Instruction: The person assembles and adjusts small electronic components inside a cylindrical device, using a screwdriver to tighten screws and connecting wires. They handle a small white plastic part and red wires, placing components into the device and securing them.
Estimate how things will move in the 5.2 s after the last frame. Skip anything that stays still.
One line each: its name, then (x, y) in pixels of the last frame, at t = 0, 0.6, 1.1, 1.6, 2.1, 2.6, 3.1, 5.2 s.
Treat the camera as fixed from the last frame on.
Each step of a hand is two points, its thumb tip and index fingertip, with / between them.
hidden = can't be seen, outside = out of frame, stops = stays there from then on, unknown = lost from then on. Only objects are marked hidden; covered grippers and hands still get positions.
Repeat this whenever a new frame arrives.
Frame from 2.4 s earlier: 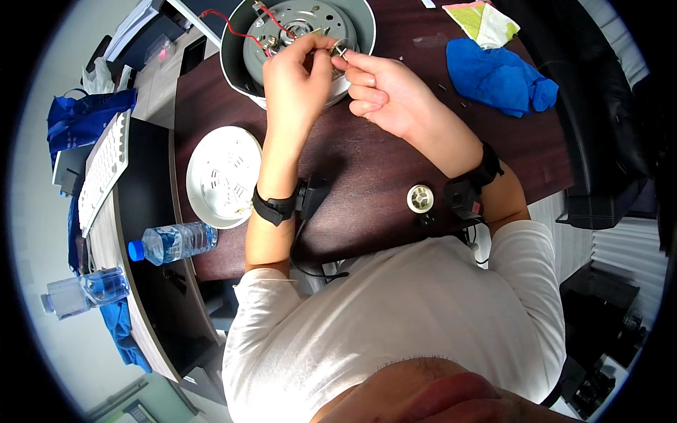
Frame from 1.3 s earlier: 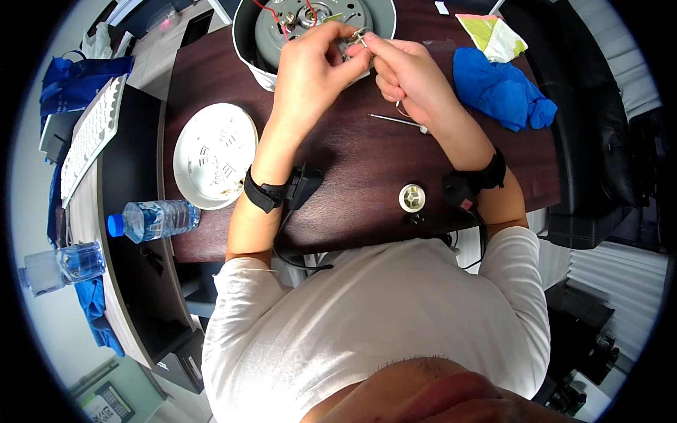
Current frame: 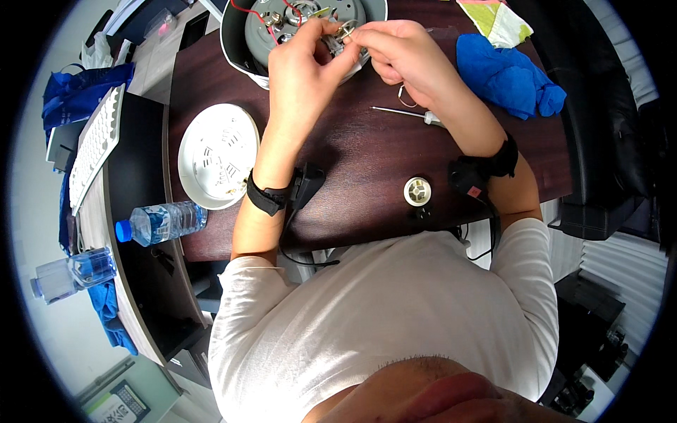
small metal bracket: (335, 38) (334, 42) (334, 42) (340, 40) (340, 41) (351, 34) stops
left hand: (356, 46)/(337, 32) (358, 43)/(332, 28) (354, 45)/(332, 33) (358, 47)/(336, 35) (356, 46)/(338, 33) (361, 46)/(342, 32) (362, 45)/(341, 33) (340, 51)/(342, 29)
right hand: (356, 36)/(344, 43) (351, 41)/(341, 48) (353, 39)/(350, 42) (359, 38)/(352, 49) (355, 39)/(355, 44) (365, 35)/(360, 44) (364, 37)/(358, 43) (359, 39)/(364, 43)

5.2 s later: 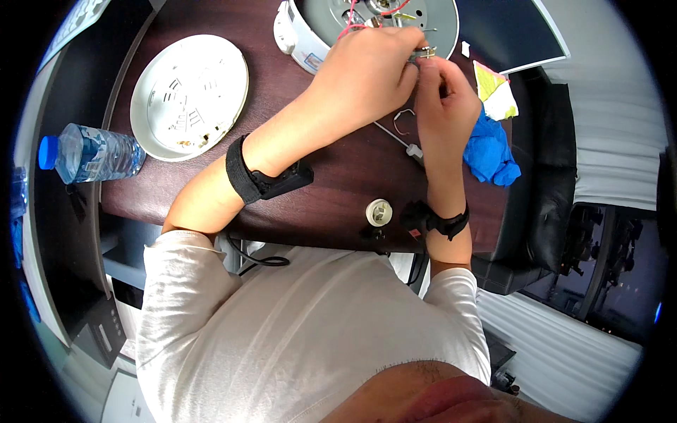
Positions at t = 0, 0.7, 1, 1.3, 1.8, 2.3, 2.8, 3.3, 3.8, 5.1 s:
screw with yellow square plate: (427, 52) (425, 52) (425, 51) (425, 51) (423, 50) (419, 47) (416, 49) (416, 48) (419, 52) (425, 71)
right hand: (423, 61)/(420, 66) (427, 56)/(406, 69) (435, 55)/(411, 71) (436, 53)/(417, 76) (431, 53)/(409, 79) (416, 56)/(405, 68) (416, 57)/(400, 67) (411, 56)/(403, 70) (412, 65)/(415, 72) (409, 81)/(416, 73)

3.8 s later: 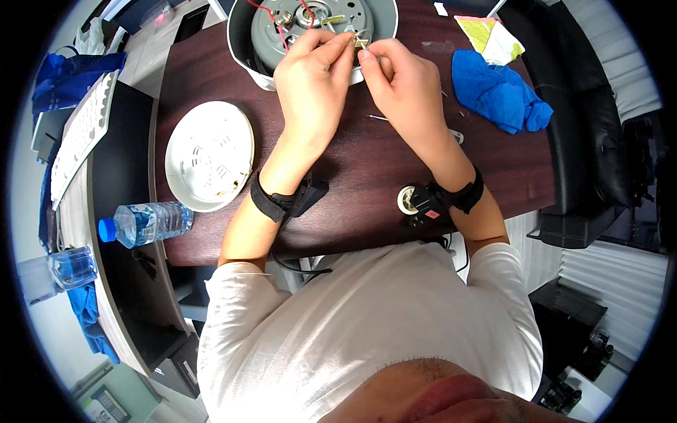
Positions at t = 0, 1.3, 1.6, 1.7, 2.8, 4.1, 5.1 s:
screw with yellow square plate: (361, 40) (412, 89) (414, 97) (412, 96) (397, 91) (374, 80) (348, 73)
small metal bracket: (355, 41) (365, 48) (367, 48) (366, 48) (362, 53) (357, 46) (350, 46)
left hand: (349, 45)/(347, 33) (345, 68)/(354, 40) (341, 72)/(353, 40) (341, 72)/(353, 38) (341, 69)/(351, 41) (348, 58)/(352, 41) (344, 52)/(345, 39)
right hand: (361, 55)/(371, 59) (367, 70)/(369, 60) (364, 73)/(366, 63) (363, 71)/(365, 63) (360, 76)/(370, 60) (362, 69)/(366, 42) (358, 70)/(364, 45)

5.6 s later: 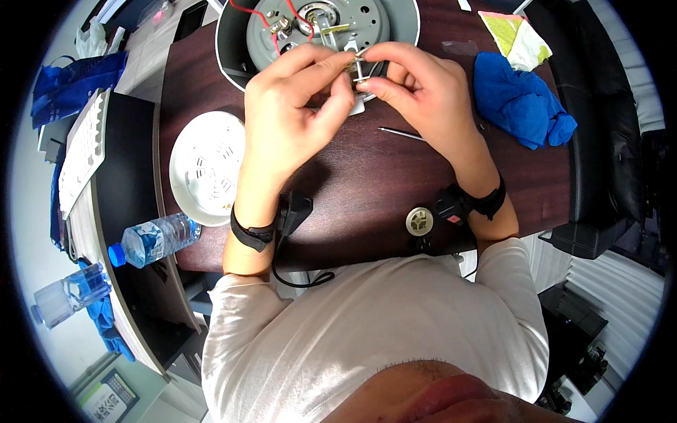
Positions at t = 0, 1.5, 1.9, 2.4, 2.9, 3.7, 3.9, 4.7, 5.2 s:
screw with yellow square plate: (361, 75) (357, 66) (352, 50) (391, 167) (391, 167) (423, 102) (401, 35) (429, 11) outside
small metal bracket: (353, 65) (350, 64) (350, 57) hidden hidden (354, 57) (354, 55) (343, 61) (329, 86)
gray-handled screwdriver: (415, 136) (415, 136) (435, 141) (455, 138) (448, 145) stops
left hand: (347, 77)/(350, 57) (349, 85)/(350, 59) (350, 76)/(350, 53) (355, 63)/(354, 46) (347, 62)/(346, 43) (347, 63)/(349, 48) (349, 65)/(350, 47) (336, 69)/(334, 50) (333, 100)/(344, 95)
right hand: (362, 90)/(370, 60) (410, 117)/(422, 91) (451, 159)/(458, 141) (464, 152)/(473, 142) (408, 164)/(420, 152) (427, 106)/(423, 103) (413, 30)/(400, 40) (441, 3)/(444, 22) outside/(403, 6)

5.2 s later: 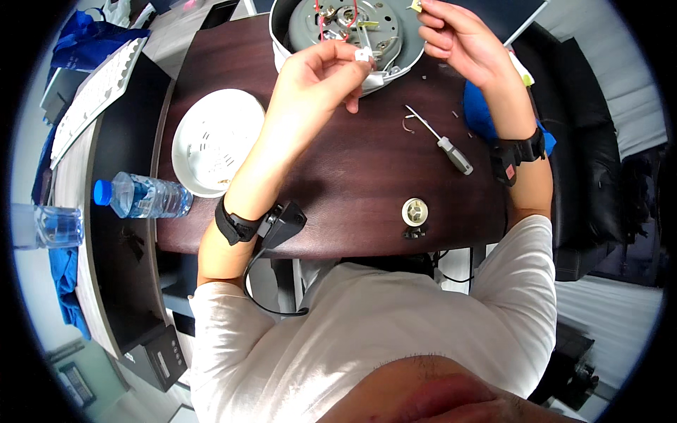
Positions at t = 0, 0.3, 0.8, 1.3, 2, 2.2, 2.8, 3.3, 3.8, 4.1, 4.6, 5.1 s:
screw with yellow square plate: (415, 6) (422, 27) (395, 5) (382, 17) (384, 27) (386, 30) (417, 44) (434, 73) (443, 88) (461, 78) (457, 105) (454, 114)
small metal bracket: (363, 55) (362, 69) (365, 45) (368, 61) (376, 46) (377, 49) (395, 50) (429, 80) (431, 90) (447, 75) (445, 101) (443, 94)
left hand: (366, 64)/(372, 66) (361, 83)/(356, 81) (370, 29)/(365, 54) (369, 52)/(367, 61) (384, 51)/(366, 46) (383, 56)/(364, 50) (391, 46)/(394, 22) (415, 73)/(430, 59) (416, 89)/(424, 73) (439, 81)/(443, 71) (433, 106)/(436, 101) (438, 93)/(433, 99)
right hand: (425, 4)/(420, 14) (430, 24)/(431, 39) outside/(402, 11) (387, 10)/(387, 26) (388, 19)/(388, 32) (388, 22)/(393, 35) (424, 35)/(418, 52) (442, 66)/(433, 81) (447, 78)/(440, 105) (461, 67)/(460, 86) (462, 107)/(459, 108) (459, 121)/(463, 114)

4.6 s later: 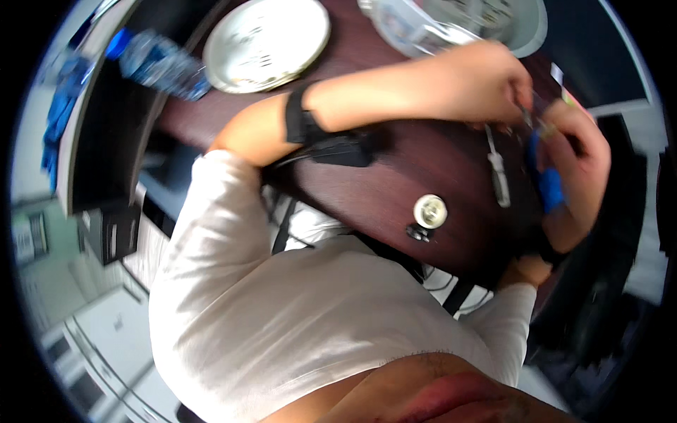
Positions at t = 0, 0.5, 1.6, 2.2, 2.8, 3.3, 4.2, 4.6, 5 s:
screw with yellow square plate: (544, 127) (536, 134) (544, 132) (546, 123) (543, 139) (566, 154) (549, 148) (589, 150) (568, 154)
small metal bracket: (528, 117) (534, 107) (539, 119) (544, 111) (541, 96) (547, 112) (541, 133) (534, 133) (526, 176)
left hand: (514, 114)/(518, 111) (530, 102)/(520, 105) (536, 114)/(514, 140) (543, 110)/(540, 131) (534, 84)/(526, 103) (538, 104)/(530, 121) (534, 126)/(518, 142) (532, 125)/(520, 129) (520, 173)/(526, 169)
right hand: (547, 133)/(542, 132) (536, 146)/(545, 141) (538, 142)/(548, 136) (542, 135)/(553, 130) (534, 151)/(547, 142) (556, 164)/(563, 148) (542, 161)/(549, 147) (584, 157)/(579, 146) (565, 159)/(560, 145)

